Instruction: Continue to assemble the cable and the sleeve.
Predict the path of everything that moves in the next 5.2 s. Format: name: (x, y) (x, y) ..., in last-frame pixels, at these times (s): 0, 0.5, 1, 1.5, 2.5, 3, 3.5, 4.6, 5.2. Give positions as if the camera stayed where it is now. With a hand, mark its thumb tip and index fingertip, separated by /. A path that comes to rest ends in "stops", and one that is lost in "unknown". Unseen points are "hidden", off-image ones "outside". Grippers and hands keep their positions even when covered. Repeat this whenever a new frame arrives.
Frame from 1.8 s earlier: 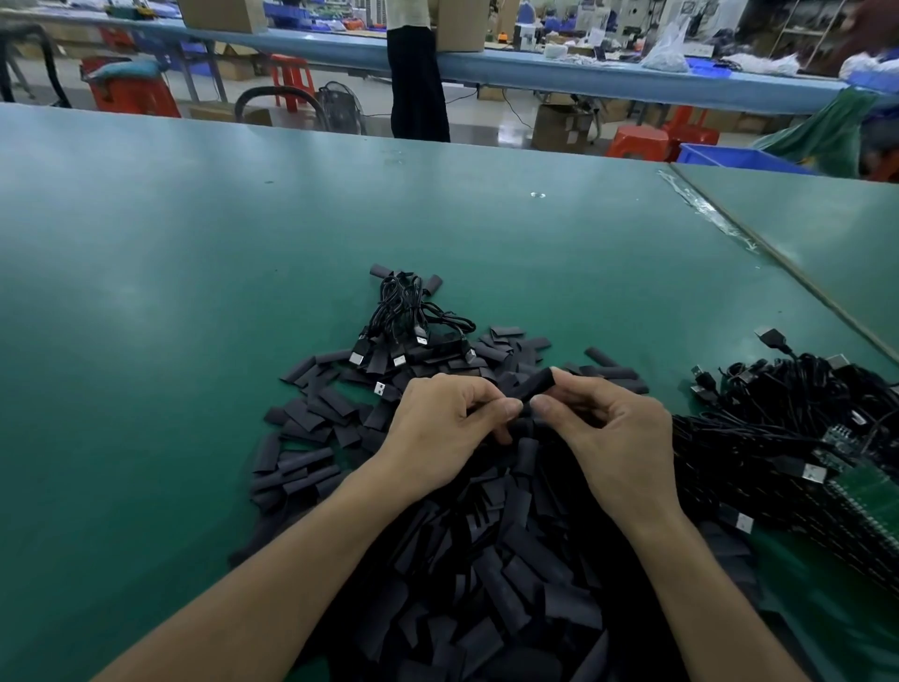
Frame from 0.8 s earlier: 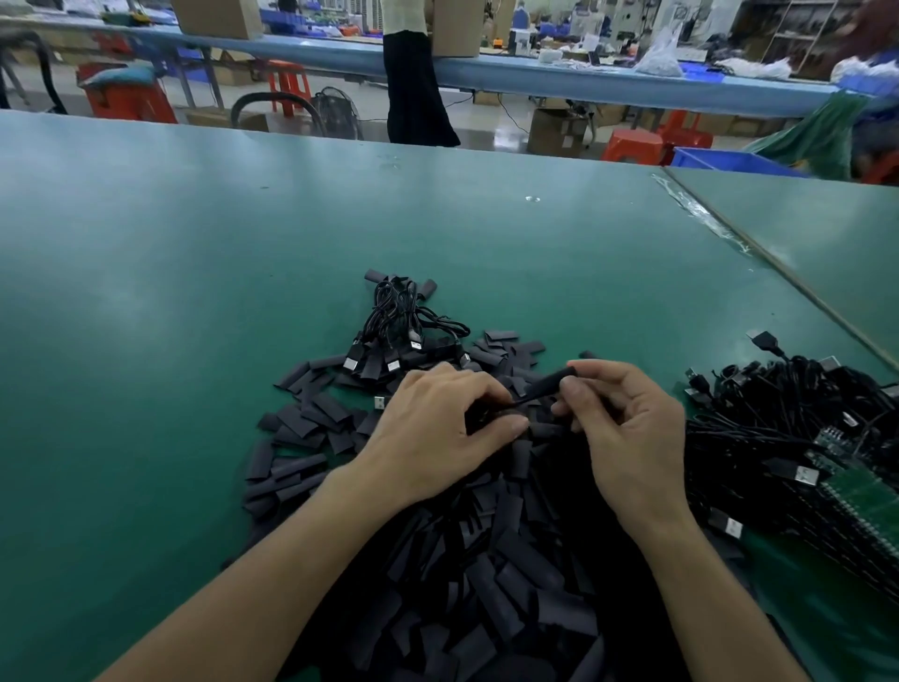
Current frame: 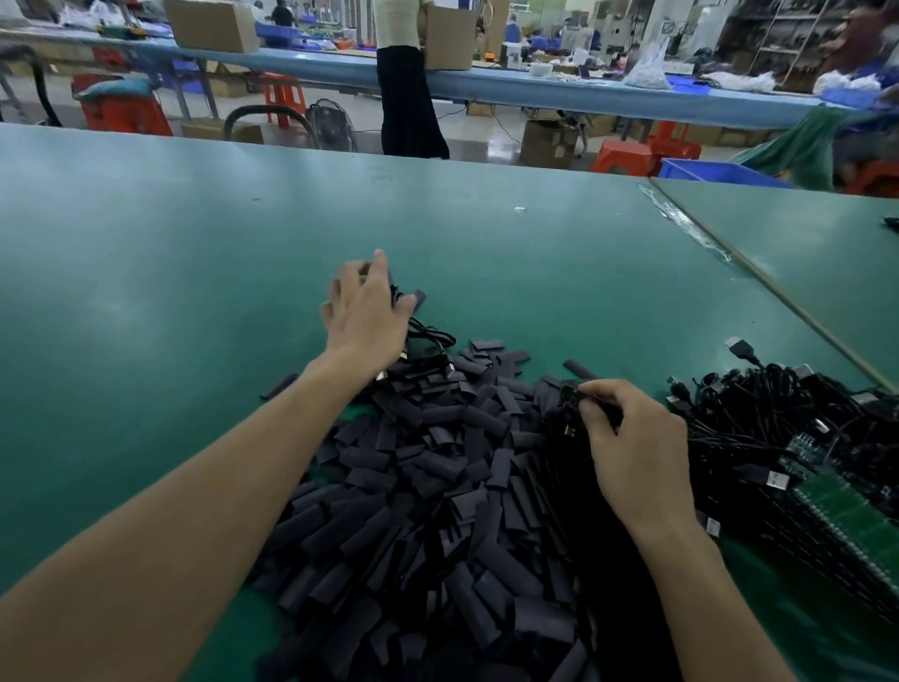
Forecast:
bunch of black cables joined by a green circuit strip: (573, 422) (592, 425) (596, 433) (599, 433) (650, 380) (658, 379) stops
black USB cable: hidden (575, 388) (581, 396) (582, 394) (400, 275) (443, 356) (469, 390) (476, 399) (476, 403)
black sleeve: hidden hidden hidden hidden hidden hidden (513, 419) (531, 405) (526, 411)
left hand: (408, 295)/(381, 260) (586, 382)/(572, 384) (583, 404)/(578, 403) (586, 393)/(591, 401) (413, 235)/(421, 249) (468, 348)/(479, 326) (465, 378)/(475, 394) stops
right hand: (586, 401)/(579, 388) (591, 387)/(591, 384) (596, 402)/(599, 398) (599, 396)/(603, 393) (712, 343)/(730, 346) (537, 406)/(539, 393) (498, 422)/(495, 403) (517, 408)/(520, 391) (510, 425)/(511, 394)

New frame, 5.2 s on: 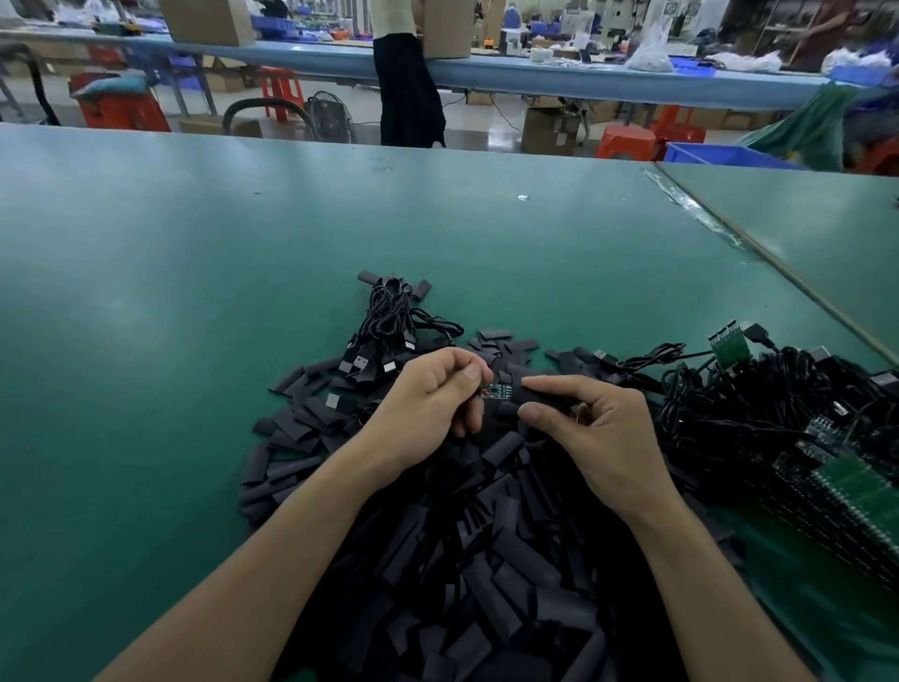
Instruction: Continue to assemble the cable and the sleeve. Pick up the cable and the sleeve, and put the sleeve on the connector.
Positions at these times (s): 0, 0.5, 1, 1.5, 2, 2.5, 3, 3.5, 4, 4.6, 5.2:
bunch of black cables joined by a green circuit strip: (670, 364) (670, 364) (670, 364) (670, 364) (670, 364) (670, 364) (670, 364) (670, 364) (670, 364) (670, 364) (651, 370)
black USB cable: (486, 391) (485, 396) (485, 393) (484, 401) (485, 403) (485, 405) (487, 400) (485, 398) (488, 403) (403, 313) (400, 317)
black sleeve: (538, 398) (537, 401) (542, 402) (539, 403) (540, 406) (538, 405) (528, 388) (519, 381) (525, 388) (418, 251) hidden
left hand: (470, 366)/(485, 385) (474, 368)/(490, 390) (512, 391)/(500, 387) (498, 408)/(499, 403) (499, 401)/(496, 414) (503, 401)/(503, 416) (502, 393)/(499, 407) (499, 390)/(497, 405) (512, 395)/(506, 408) (414, 275)/(415, 305) (436, 323)/(447, 305)
right hand: (522, 412)/(522, 381) (517, 414)/(521, 385) (523, 408)/(522, 386) (519, 412)/(520, 387) (525, 408)/(520, 397) (521, 408)/(519, 399) (533, 390)/(550, 373) (520, 398)/(534, 356) (534, 392)/(543, 377) (617, 360)/(619, 333) (629, 356)/(646, 354)

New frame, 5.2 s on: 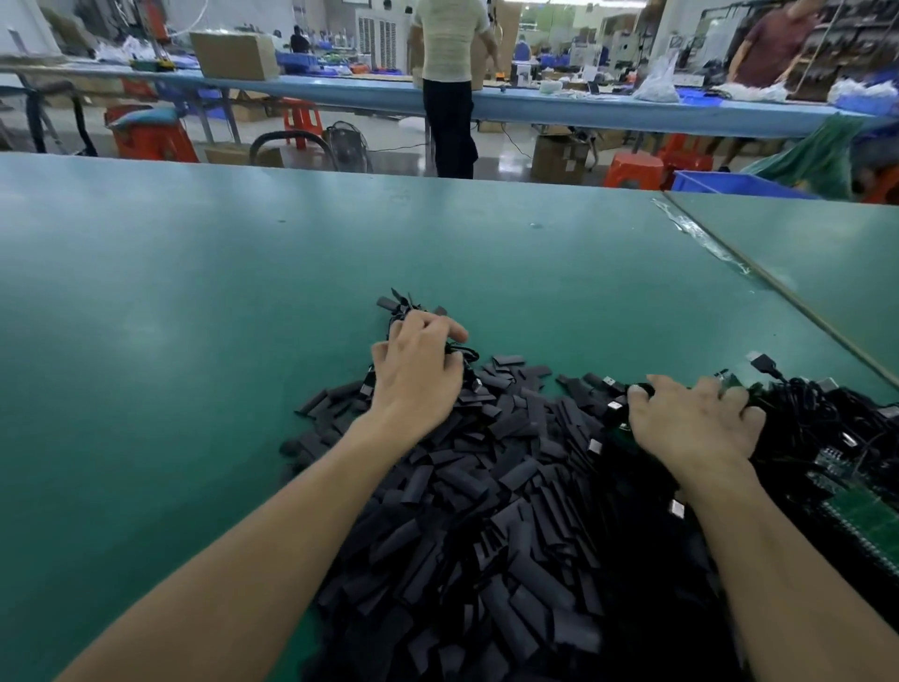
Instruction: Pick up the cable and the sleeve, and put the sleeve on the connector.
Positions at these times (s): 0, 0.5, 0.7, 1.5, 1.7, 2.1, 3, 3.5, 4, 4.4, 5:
bunch of black cables joined by a green circuit strip: (660, 401) (618, 387) (578, 424) (584, 423) (565, 436) (552, 438) (610, 411) (629, 433) (669, 446) stops
black USB cable: hidden hidden hidden (529, 406) (526, 404) (519, 407) (445, 331) (446, 383) (473, 396) (481, 387) (482, 406)
left hand: (453, 351)/(464, 334) (504, 368)/(520, 357) (520, 377)/(523, 320) (542, 403)/(540, 405) (536, 407)/(532, 410) (534, 408)/(528, 412) (390, 282)/(395, 289) (501, 356)/(510, 342) (491, 391)/(489, 392) (485, 383)/(484, 381) (491, 404)/(484, 382)
right hand: (639, 385)/(656, 382) (627, 345)/(596, 342) (589, 386)/(555, 404) (572, 440)/(584, 413) (542, 395)/(542, 391) (529, 395)/(530, 408) (672, 349)/(685, 352) (673, 366)/(624, 343) (509, 420)/(499, 407) (519, 414)/(512, 408) (535, 415)/(527, 405)

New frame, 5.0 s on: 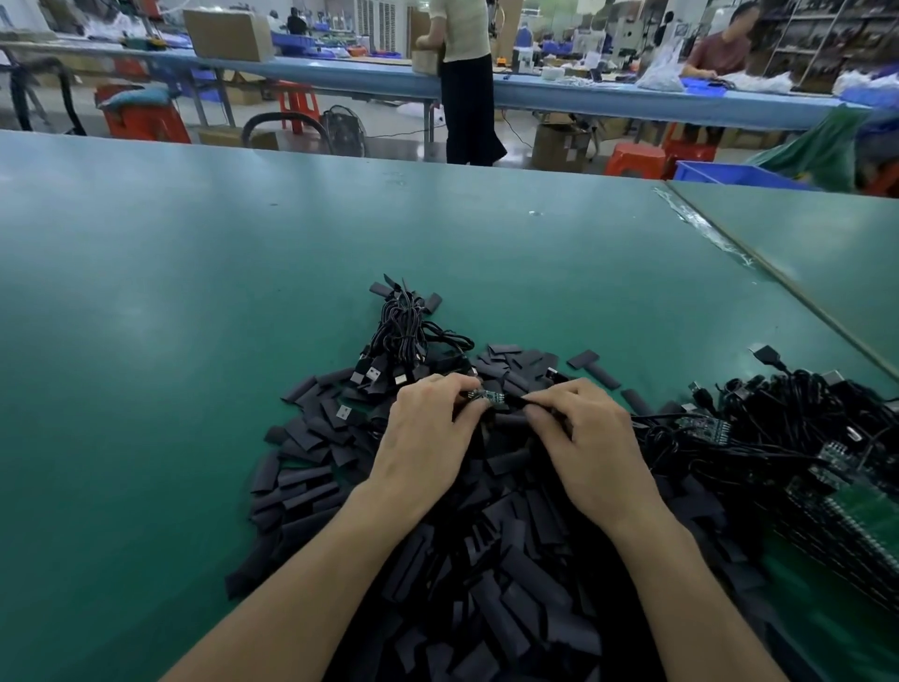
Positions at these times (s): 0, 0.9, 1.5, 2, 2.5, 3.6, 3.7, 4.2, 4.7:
black USB cable: (476, 395) (496, 399) (493, 401) (492, 405) (494, 407) (488, 414) stops
black sleeve: (531, 405) (558, 403) (551, 407) (546, 412) (550, 414) stops
left hand: (486, 392)/(479, 370) (502, 399)/(495, 382) (501, 403)/(497, 388) (507, 408)/(506, 387) (517, 412)/(495, 403) (508, 410)/(508, 416) (507, 413)/(506, 418) stops
right hand: (531, 405)/(523, 394) (535, 409)/(535, 375) (527, 415)/(529, 382) (522, 422)/(523, 392) (526, 419)/(525, 395) (520, 428)/(518, 400) (521, 427)/(519, 402) (519, 430)/(522, 392) (523, 423)/(528, 405)

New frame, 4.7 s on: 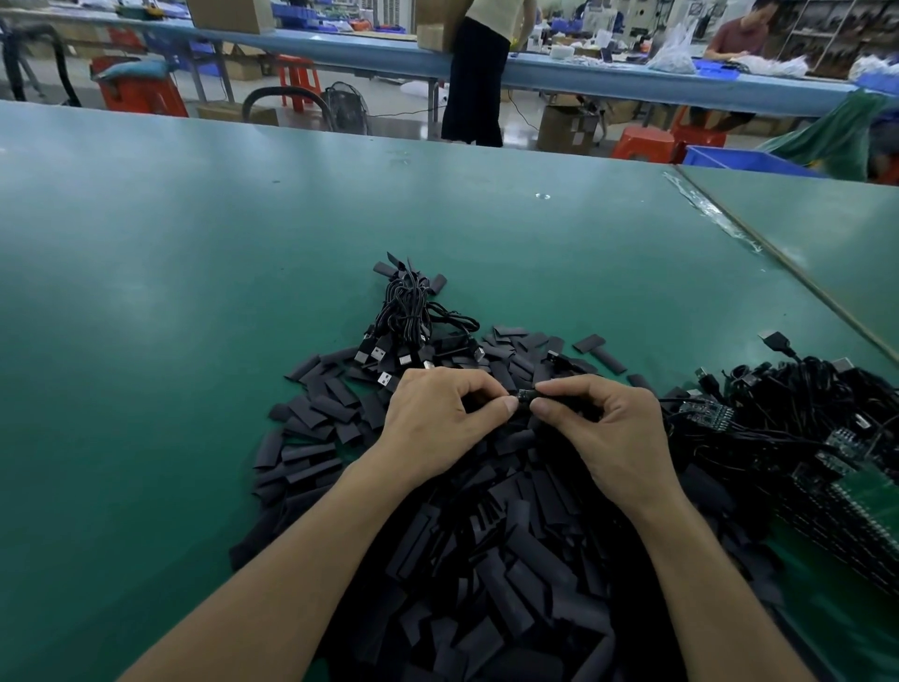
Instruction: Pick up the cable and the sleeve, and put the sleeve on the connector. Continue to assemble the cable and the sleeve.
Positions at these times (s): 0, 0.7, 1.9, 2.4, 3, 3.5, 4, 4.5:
bunch of black cables joined by a green circuit strip: (684, 422) (684, 422) (684, 422) (684, 422) (684, 422) (684, 422) (654, 417) (628, 374)
black USB cable: (496, 398) (496, 399) (491, 393) (494, 397) (490, 400) (501, 369) (410, 299) hidden
black sleeve: (556, 402) (553, 401) (536, 375) (530, 381) (525, 378) (552, 360) (392, 238) hidden
left hand: (515, 395)/(511, 405) (520, 395)/(516, 402) (512, 385)/(503, 410) (515, 395)/(506, 405) (516, 396)/(506, 408) (509, 368)/(490, 384) (407, 257)/(405, 290) (475, 267)/(469, 265)
right hand: (529, 404)/(536, 386) (524, 409)/(531, 386) (539, 386)/(555, 357) (531, 393)/(546, 360) (526, 394)/(537, 351) (563, 367)/(572, 351) (681, 396)/(673, 385) (638, 338)/(669, 298)

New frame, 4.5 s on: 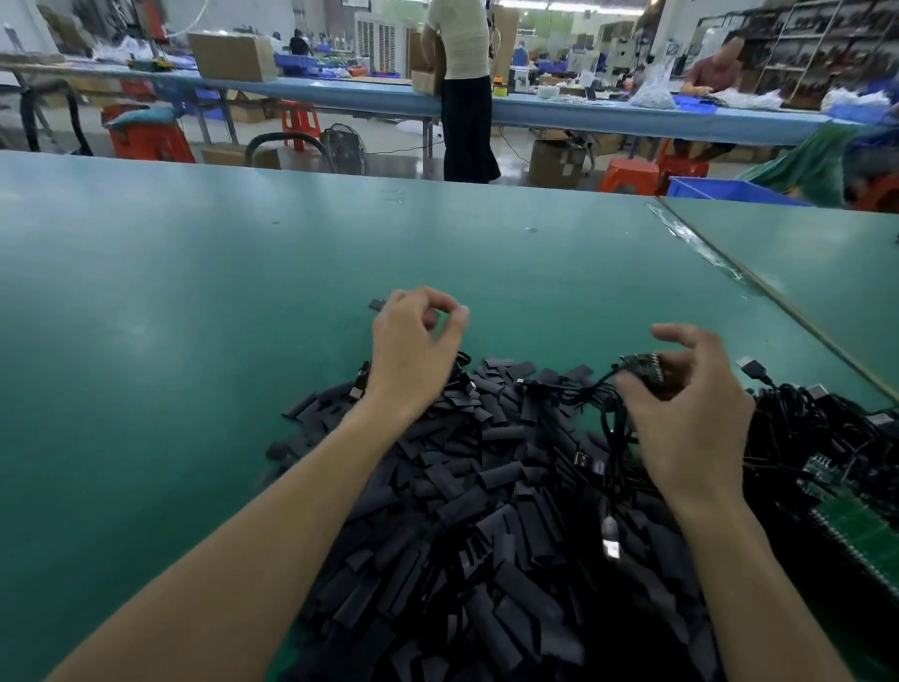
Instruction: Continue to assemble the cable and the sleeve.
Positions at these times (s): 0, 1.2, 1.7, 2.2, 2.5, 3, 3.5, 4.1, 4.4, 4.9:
bunch of black cables joined by a green circuit strip: (604, 408) (523, 441) (559, 427) hidden hidden hidden hidden hidden hidden hidden
black USB cable: hidden (504, 407) (488, 399) (445, 342) (482, 400) (491, 398) (500, 417) stops
left hand: (462, 307)/(456, 305) (519, 421)/(502, 420) (487, 379)/(492, 395) (460, 322)/(466, 317) (489, 399)/(499, 385) (500, 396)/(494, 382) (497, 407)/(504, 412) stops
right hand: (616, 371)/(642, 333) (518, 413)/(513, 419) (570, 379)/(573, 384) (606, 382)/(600, 359) (521, 441)/(530, 433) (520, 434)/(529, 437) (529, 426)/(526, 412) (532, 428)/(530, 414) (523, 435)/(529, 405) (522, 442)/(525, 412)

